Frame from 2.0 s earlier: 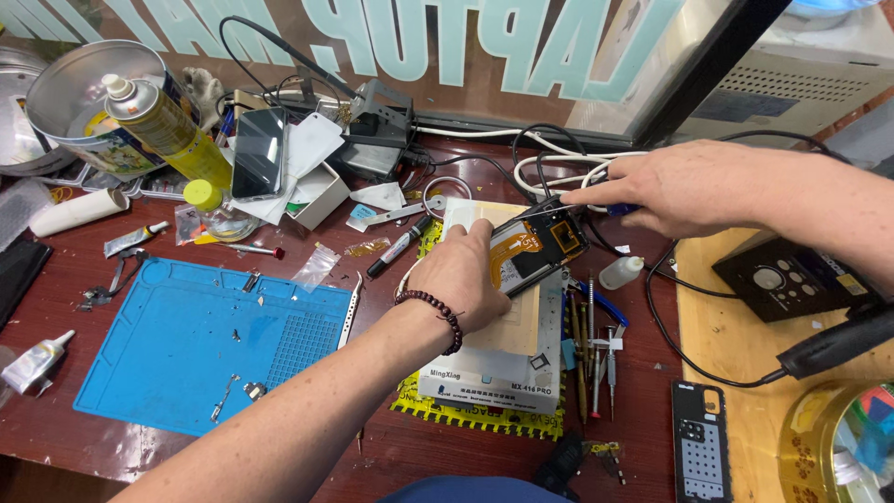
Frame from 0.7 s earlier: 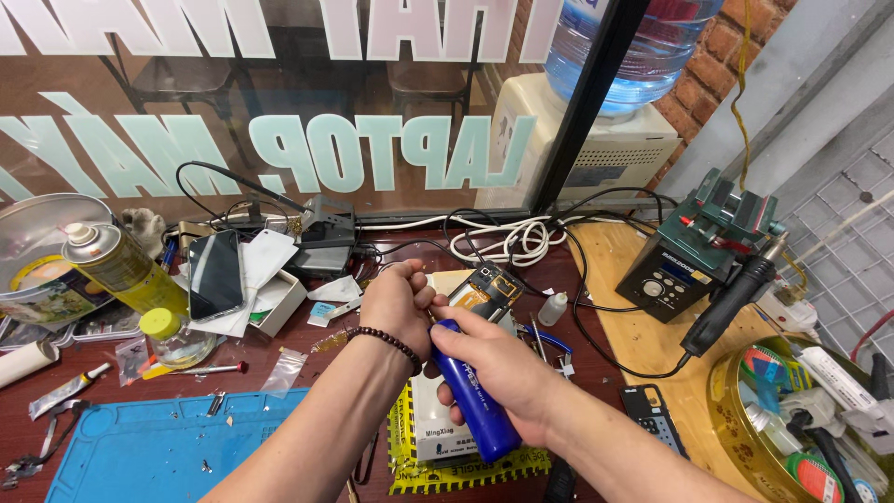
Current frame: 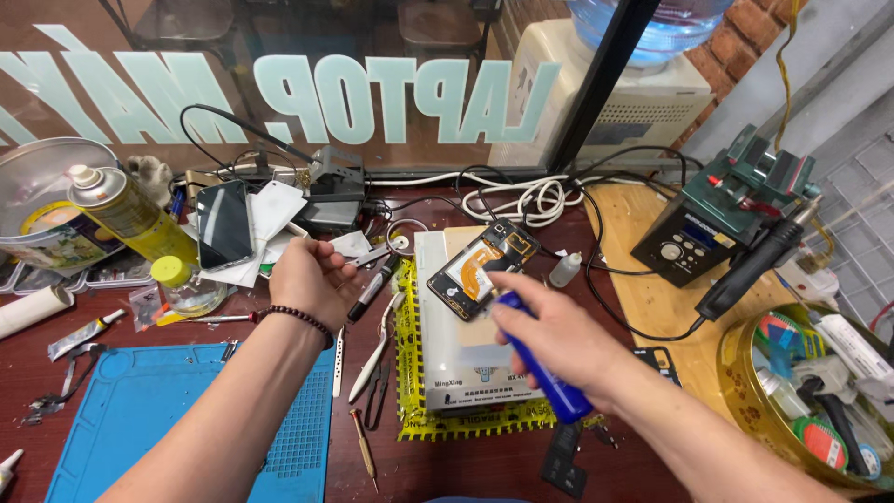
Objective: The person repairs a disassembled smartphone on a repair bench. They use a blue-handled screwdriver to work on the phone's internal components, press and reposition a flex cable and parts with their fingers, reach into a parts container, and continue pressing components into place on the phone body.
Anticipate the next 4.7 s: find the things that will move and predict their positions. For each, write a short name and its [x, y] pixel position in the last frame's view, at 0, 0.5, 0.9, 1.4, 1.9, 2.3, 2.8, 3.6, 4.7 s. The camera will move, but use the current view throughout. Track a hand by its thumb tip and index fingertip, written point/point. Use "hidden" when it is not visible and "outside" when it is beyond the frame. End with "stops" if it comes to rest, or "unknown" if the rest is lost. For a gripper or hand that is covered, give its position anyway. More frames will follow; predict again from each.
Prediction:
blue-handled electric screwdriver: [542, 361] [596, 342] [591, 348] [586, 341] [590, 350] [594, 347] [595, 341] [595, 344] [591, 350]
disassembled smartphone with orange flex cable: [483, 268] [483, 268] [499, 252] [500, 247] [502, 247] stops
left hand: [319, 246]/[326, 251] [422, 246]/[408, 243] [499, 289]/[466, 262] stops
right hand: [491, 311]/[489, 282] [558, 300]/[559, 268] [553, 304]/[557, 274] [548, 299]/[548, 264] [553, 306]/[556, 270] [560, 313]/[559, 275] [562, 309]/[560, 270] [562, 310]/[558, 268] [561, 302]/[558, 272]

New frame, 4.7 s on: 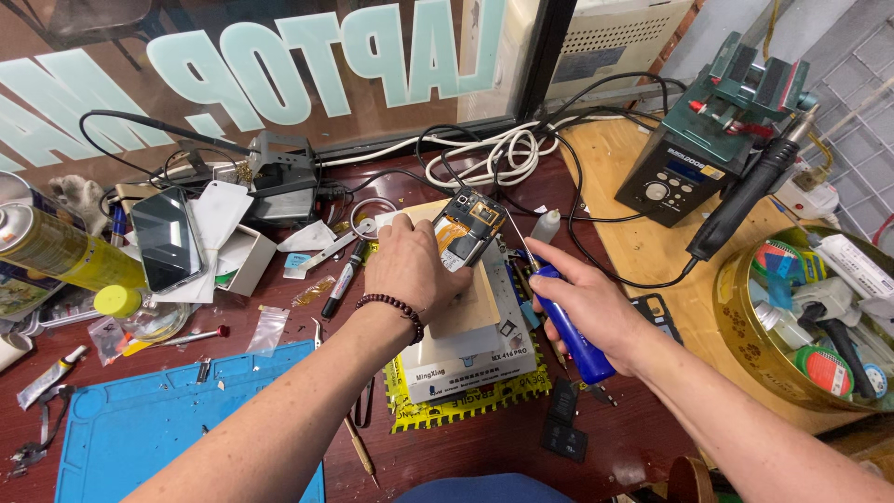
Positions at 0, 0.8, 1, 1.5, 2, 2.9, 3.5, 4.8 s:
blue-handled electric screwdriver: [570, 327] [575, 324] [576, 323] [576, 321] [579, 320] [573, 328] [569, 322] [437, 365]
disassembled smartphone with orange flex cable: [460, 236] [460, 234] [461, 235] [462, 236] [462, 235] [457, 235] [458, 236] [441, 258]
left hand: [467, 273]/[426, 244] [467, 276]/[429, 244] [466, 275]/[428, 243] [466, 275]/[428, 243] [467, 276]/[427, 246] [463, 273]/[426, 243] [464, 276]/[426, 244] [343, 235]/[349, 227]
right hand: [531, 281]/[527, 243] [539, 280]/[529, 242] [540, 280]/[529, 242] [540, 281]/[528, 241] [541, 284]/[528, 242] [525, 281]/[519, 241] [523, 279]/[520, 239] [385, 343]/[374, 282]

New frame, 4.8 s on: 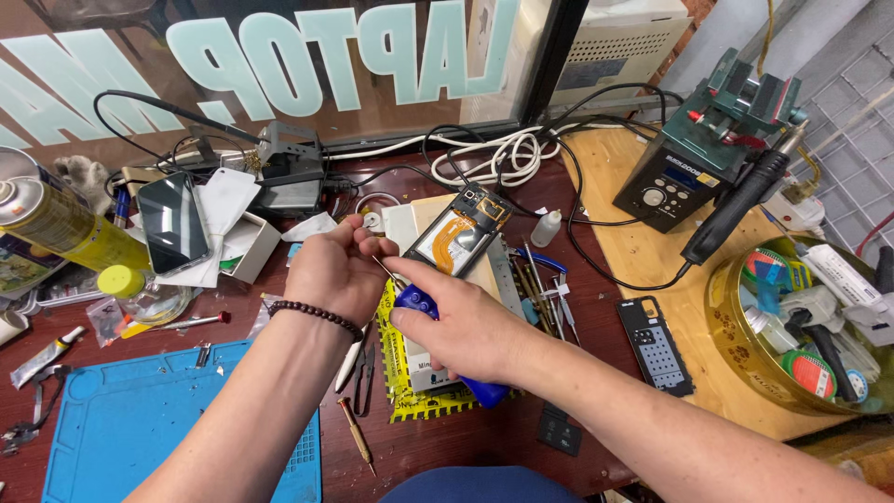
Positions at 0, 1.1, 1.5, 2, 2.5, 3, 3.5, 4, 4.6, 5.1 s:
blue-handled electric screwdriver: [447, 345] [526, 352] [533, 342] [596, 322] [571, 316] [579, 307] [572, 302] [577, 284] [581, 271] [585, 262]
left hand: [355, 221]/[360, 214] [370, 316]/[378, 309] [267, 280]/[278, 291] [300, 311]/[290, 260] [419, 252]/[405, 252] [412, 253]/[409, 254] stops
right hand: [399, 321]/[388, 264] [489, 377]/[444, 326] [494, 369]/[452, 312] [542, 281]/[540, 247] [531, 273]/[530, 239] [533, 268]/[529, 233] [526, 264]/[520, 227] [527, 247]/[519, 218] [526, 238]/[515, 207] [527, 231]/[514, 205]

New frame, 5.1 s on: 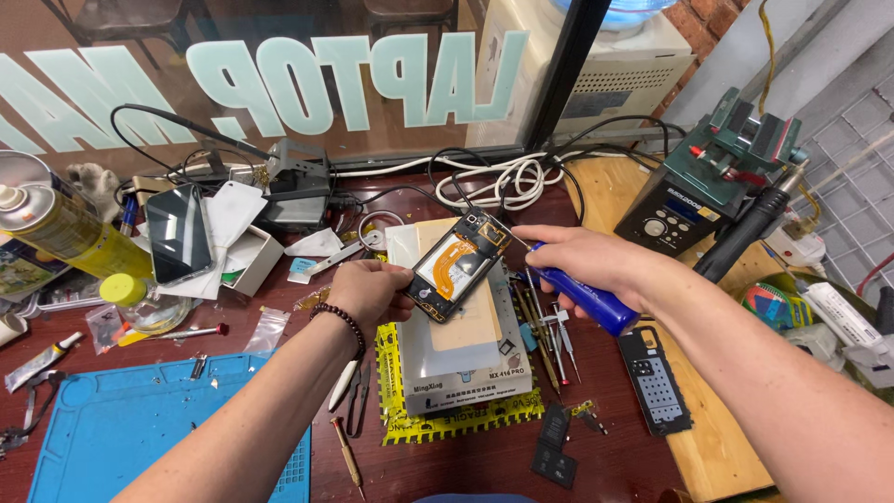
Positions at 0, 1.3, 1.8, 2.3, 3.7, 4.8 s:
blue-handled electric screwdriver: [584, 293] [574, 264] [580, 256] [533, 332] [607, 377] [601, 379]
left hand: [410, 271]/[409, 277] [409, 270]/[408, 277] [408, 265]/[400, 274] [324, 290]/[311, 272] [363, 343]/[361, 341] [323, 391]/[322, 389]
right hand: [528, 260]/[516, 232] [520, 243]/[503, 217] [523, 236]/[507, 213] [474, 318]/[445, 281] [592, 328]/[607, 307] [450, 335]/[447, 322]

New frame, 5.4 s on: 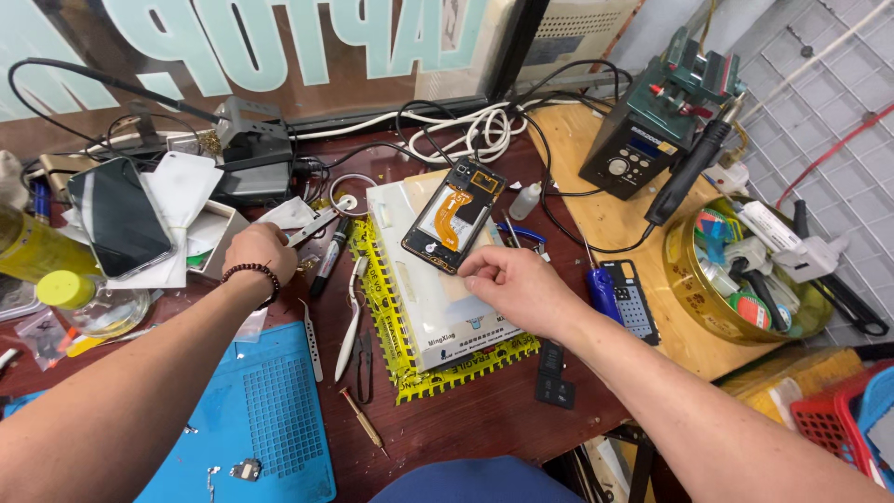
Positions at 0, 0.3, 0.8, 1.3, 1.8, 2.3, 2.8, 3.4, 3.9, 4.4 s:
slim silver craft knife: [555, 280] [555, 280] [555, 280] [555, 280] [555, 280] [555, 280] [518, 225] [589, 169] [496, 257] [525, 243]
left hand: [286, 250]/[285, 244] [337, 306]/[331, 309] [336, 320]/[331, 323] [359, 306]/[354, 312] [364, 300]/[360, 309] [358, 323]/[352, 332] [378, 269]/[377, 279] [529, 226]/[533, 245] [478, 260]/[467, 265] [448, 224]/[421, 209]
right hand: [469, 286]/[463, 283] [467, 286]/[463, 284] [493, 269]/[485, 269] [551, 276]/[558, 264] [542, 245]/[553, 244] [550, 258]/[556, 239] [517, 230]/[523, 225] [592, 160]/[583, 173] [519, 266]/[500, 253] [506, 261]/[518, 262]

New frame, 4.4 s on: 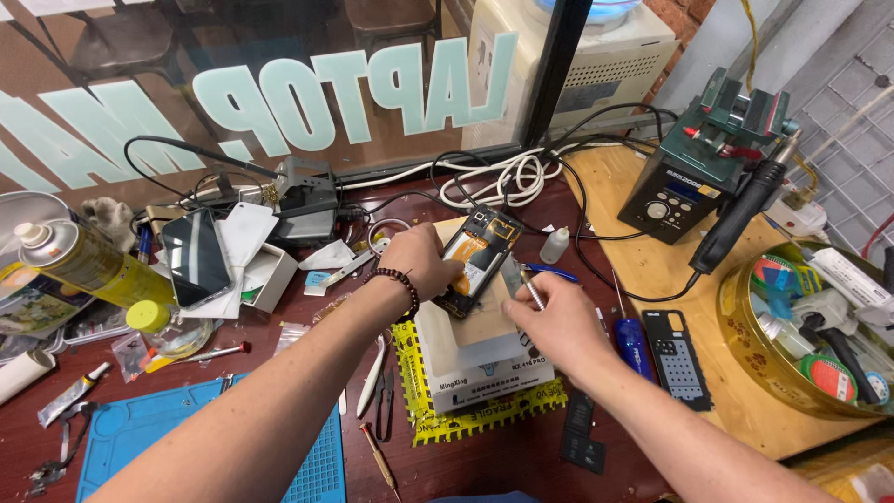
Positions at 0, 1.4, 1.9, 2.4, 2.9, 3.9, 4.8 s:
slim silver craft knife: [532, 291] [537, 286] [525, 298] [517, 296] [505, 281] [518, 296] [500, 275]
left hand: [458, 270]/[435, 255] [467, 299]/[443, 283] [488, 326]/[472, 287] stops
right hand: [509, 308]/[523, 309] [536, 297]/[519, 272] [532, 309]/[517, 293] [524, 301]/[511, 286] [514, 290]/[502, 276] [521, 305]/[512, 289] [506, 282]/[495, 268]

